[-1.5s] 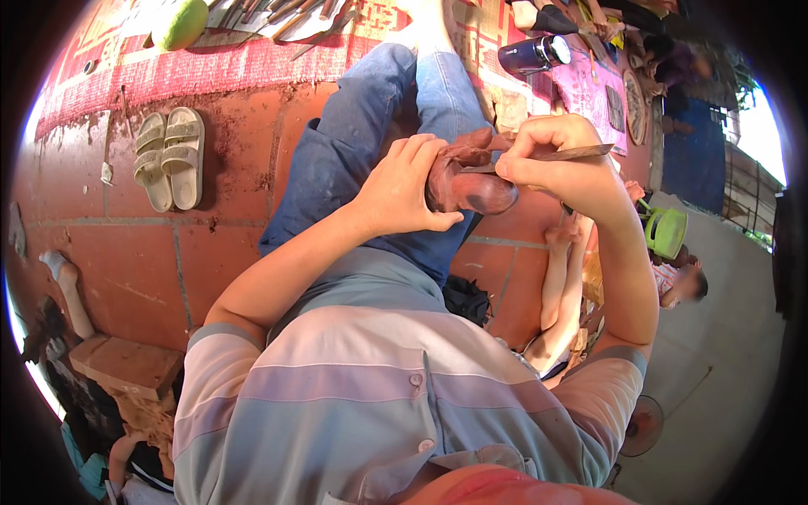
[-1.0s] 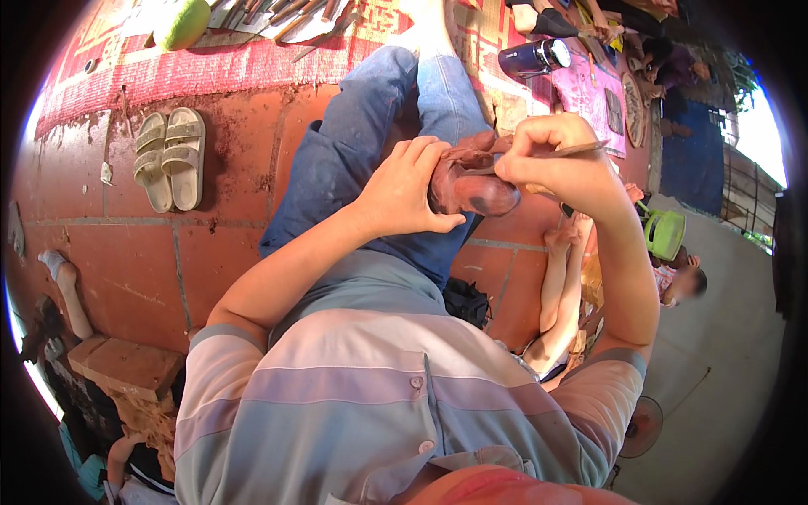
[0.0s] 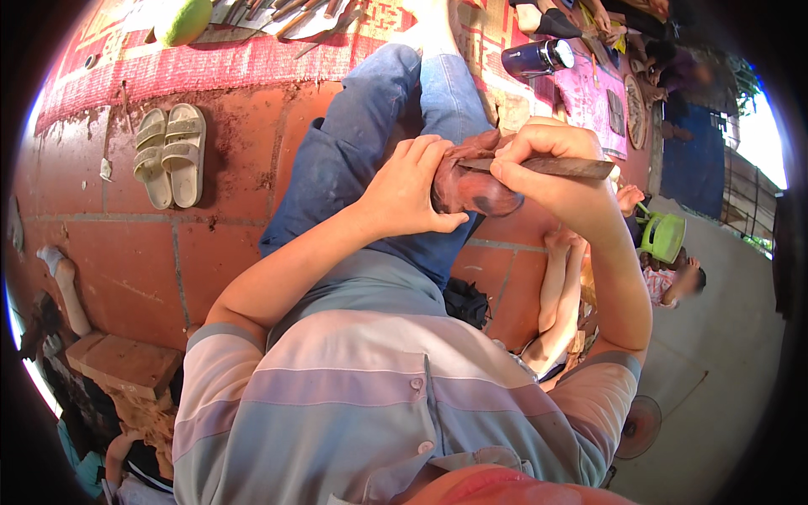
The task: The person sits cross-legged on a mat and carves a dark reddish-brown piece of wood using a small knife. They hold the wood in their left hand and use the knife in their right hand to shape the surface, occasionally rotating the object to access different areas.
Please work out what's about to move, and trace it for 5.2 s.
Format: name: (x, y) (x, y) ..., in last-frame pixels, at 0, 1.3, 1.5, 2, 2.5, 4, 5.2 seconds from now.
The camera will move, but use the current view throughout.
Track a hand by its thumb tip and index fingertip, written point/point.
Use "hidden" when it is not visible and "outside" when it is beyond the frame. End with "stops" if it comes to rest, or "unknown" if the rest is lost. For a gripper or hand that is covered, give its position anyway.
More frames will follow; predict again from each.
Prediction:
small flat metal carving knife: (535, 165) (548, 174) (541, 170) (536, 177) (536, 179) (524, 189) (530, 186)
right hand: (505, 171)/(513, 172) (522, 177)/(530, 180) (512, 172)/(519, 173) (508, 178)/(515, 179) (510, 188)/(521, 186) (496, 190)/(505, 186) (502, 193)/(513, 190)

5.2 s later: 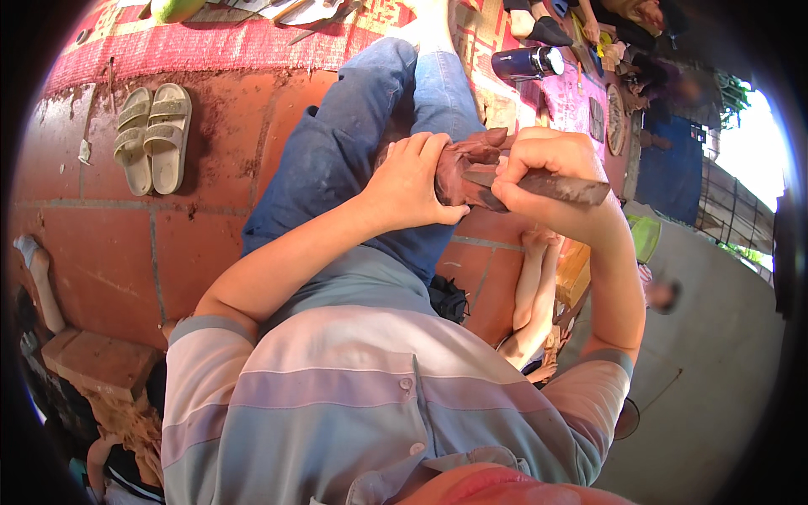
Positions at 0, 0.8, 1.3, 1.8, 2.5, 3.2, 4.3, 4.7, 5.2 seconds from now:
dark reddish-brown wooden carving: (465, 172) (471, 174) (449, 170) (463, 174) (462, 175) stops
small flat metal carving knife: (534, 183) (542, 166) (526, 176) (537, 171) (533, 179) (536, 169) (540, 160) (544, 162) (540, 168)
right hand: (507, 189)/(517, 186) (514, 174)/(522, 171) (502, 194)/(511, 190) (509, 175)/(521, 177) (509, 183)/(519, 180) (510, 170)/(520, 169) (515, 161)/(519, 164) (519, 174)/(526, 173) (512, 173)/(519, 172)

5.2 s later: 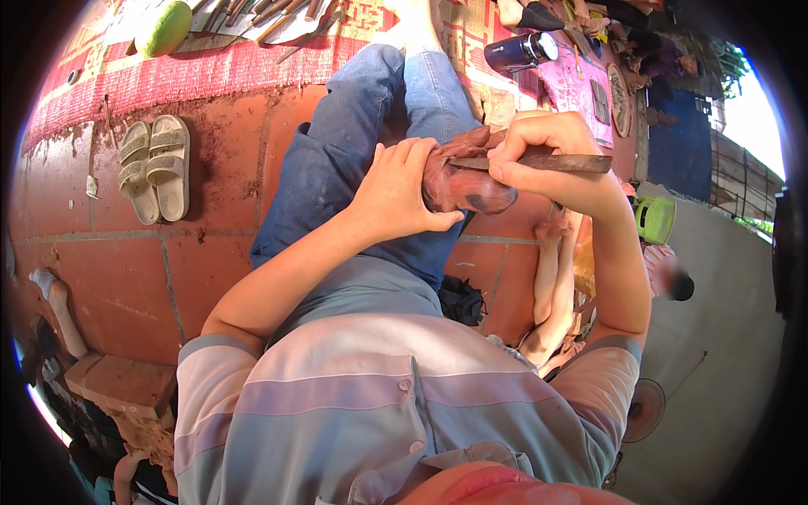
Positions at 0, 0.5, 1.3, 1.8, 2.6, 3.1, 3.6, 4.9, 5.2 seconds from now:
dark reddish-brown wooden carving: (463, 178) (463, 175) (460, 175) (467, 171) (465, 176) (466, 177) (462, 176) (430, 166) (430, 166)
small flat metal carving knife: (530, 163) (532, 160) (529, 174) (535, 171) (531, 150) (540, 146) (529, 149) (559, 189) (504, 195)
left hand: (450, 217)/(433, 141) (449, 216)/(432, 140) (447, 218)/(431, 142) (451, 219)/(434, 143) (449, 218)/(431, 141) (448, 219)/(432, 141) (446, 216)/(428, 140) (317, 201)/(298, 150) (278, 196)/(269, 201)
right hand: (501, 172)/(509, 170) (504, 169)/(506, 171) (515, 180)/(521, 178) (522, 180)/(533, 181) (516, 160)/(527, 164) (517, 153)/(528, 159) (502, 150)/(508, 158) (566, 189)/(563, 182) (511, 193)/(511, 191)

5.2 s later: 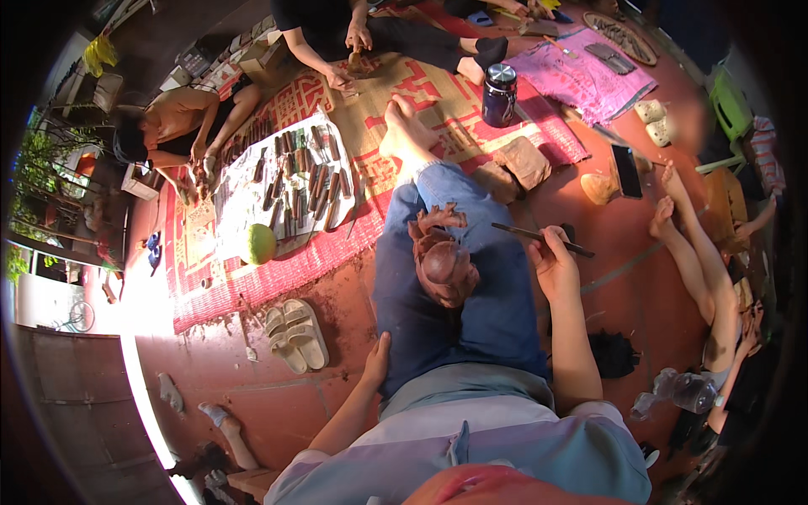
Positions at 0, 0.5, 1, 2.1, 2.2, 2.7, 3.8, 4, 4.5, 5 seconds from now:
dark reddish-brown wooden carving: (443, 261) (443, 261) (443, 261) (443, 261) (443, 261) (443, 261) (428, 267) (418, 276) (417, 276) (399, 306)
small flat metal carving knife: (544, 239) (525, 275) (528, 276) (630, 272) (632, 279) (641, 264) (529, 244) (523, 247) (526, 248) (512, 247)
left hand: (385, 332)/(389, 338) (413, 337)/(377, 307) (393, 326)/(391, 321) (353, 395)/(354, 382) (351, 396)/(353, 384) (256, 398)/(246, 372) (421, 284)/(371, 217) (409, 292)/(366, 233) (412, 299)/(347, 246) (391, 344)/(351, 300)
right hand: (548, 232)/(548, 230) (529, 272)/(520, 258) (512, 279)/(511, 259) (638, 279)/(631, 239) (643, 285)/(637, 246) (649, 273)/(643, 240) (513, 237)/(509, 229) (503, 240)/(501, 233) (509, 235)/(501, 227) (486, 246)/(483, 242)

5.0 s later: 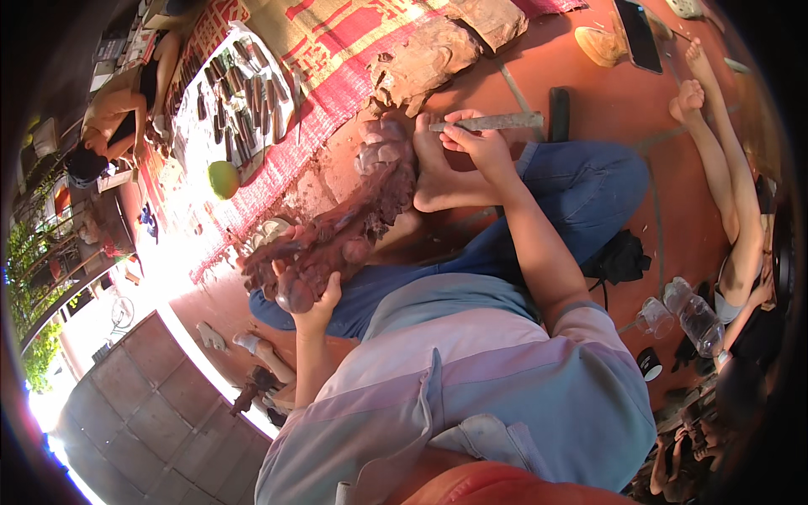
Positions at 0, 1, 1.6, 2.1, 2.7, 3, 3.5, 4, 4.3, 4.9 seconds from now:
dark reddish-brown wooden carving: (346, 225) (332, 229) (325, 233) stops
small flat metal carving knife: (486, 122) (459, 131) (405, 103) (384, 129) (384, 130) (380, 130) (384, 104) (375, 122) stops
left hand: (342, 272)/(288, 238) (304, 279)/(250, 249) (303, 277)/(256, 248) (311, 276)/(261, 248) stops
right hand: (449, 125)/(447, 119) (424, 137)/(420, 132) (388, 126)/(389, 121) (383, 144)/(387, 139) (383, 143)/(388, 137) (374, 144)/(379, 134) (378, 133)/(386, 127) (379, 143)/(384, 135) (382, 142)/(391, 135) (380, 141)/(384, 134)

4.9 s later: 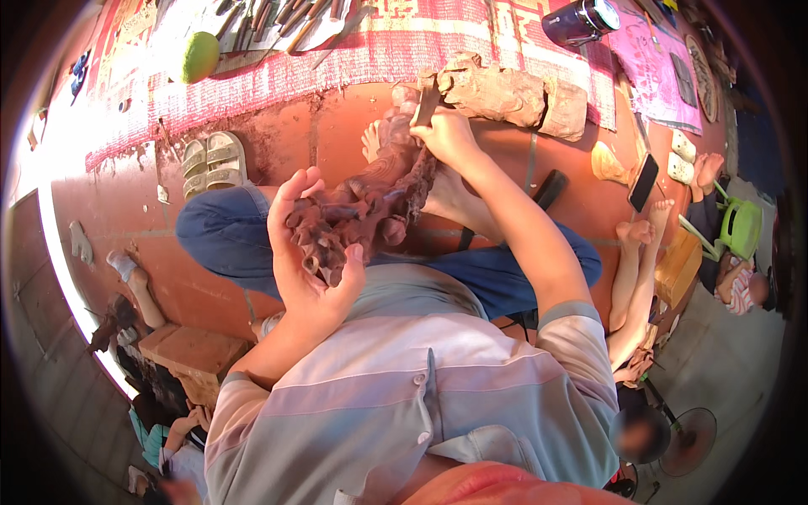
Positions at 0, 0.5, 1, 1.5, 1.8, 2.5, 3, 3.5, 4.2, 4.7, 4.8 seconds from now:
small flat metal carving knife: (424, 107) (431, 106) (442, 97) (424, 103) (424, 104) (436, 91) (423, 103) (430, 82) (430, 81) (438, 81) (470, 82)
right hand: (415, 125)/(419, 120) (412, 125)/(417, 118) (412, 121)/(419, 118) (412, 124)/(420, 120) (413, 125)/(422, 122) (415, 118)/(422, 114) (407, 125)/(414, 120) (410, 114)/(417, 110) (412, 114)/(416, 112) (419, 105)/(427, 104) (439, 93)/(443, 92)

